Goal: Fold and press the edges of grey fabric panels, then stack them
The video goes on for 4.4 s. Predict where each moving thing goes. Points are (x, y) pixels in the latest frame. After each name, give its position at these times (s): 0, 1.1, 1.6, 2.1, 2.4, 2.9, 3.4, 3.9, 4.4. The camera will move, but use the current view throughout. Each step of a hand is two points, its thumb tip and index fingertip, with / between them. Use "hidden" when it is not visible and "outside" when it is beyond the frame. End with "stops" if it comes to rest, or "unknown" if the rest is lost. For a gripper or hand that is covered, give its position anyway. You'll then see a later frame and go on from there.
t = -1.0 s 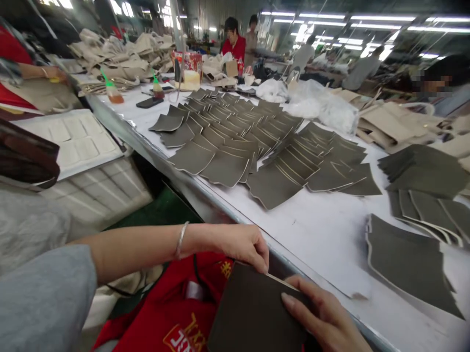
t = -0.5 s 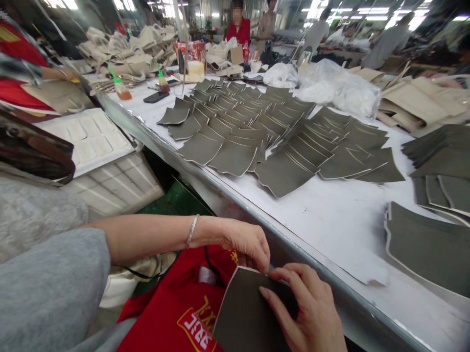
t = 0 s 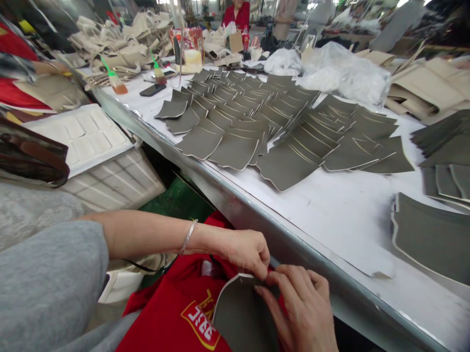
grey fabric panel: (245, 317) (246, 316) (242, 309) (242, 318) (244, 310) (245, 311) (249, 321) (256, 316) (253, 324)
left hand: (263, 280)/(256, 277) (263, 273)/(260, 274) (257, 267)/(253, 268) (270, 277)/(264, 284) (253, 278)/(255, 270) (252, 276)/(255, 278) (261, 286)/(261, 287) (262, 285)/(263, 282) (269, 291)/(267, 292)
right hand: (266, 281)/(267, 283) (266, 279)/(272, 279) (266, 305)/(275, 309) unknown

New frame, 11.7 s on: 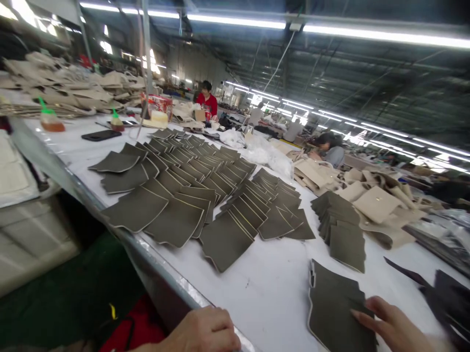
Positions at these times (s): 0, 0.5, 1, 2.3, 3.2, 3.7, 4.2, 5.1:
left hand: (234, 348)/(236, 351) outside outside outside outside outside outside outside

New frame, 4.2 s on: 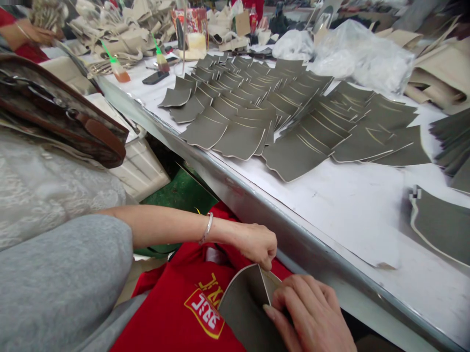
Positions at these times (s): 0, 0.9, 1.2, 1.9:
grey fabric panel: (250, 311) (260, 307) (261, 309) (266, 316)
left hand: (262, 264)/(259, 265) (264, 273)/(266, 271) (264, 273)/(266, 274) (272, 281)/(272, 281)
right hand: (269, 300)/(279, 310) (282, 281)/(286, 291) (282, 280)/(286, 290) (280, 285)/(280, 292)

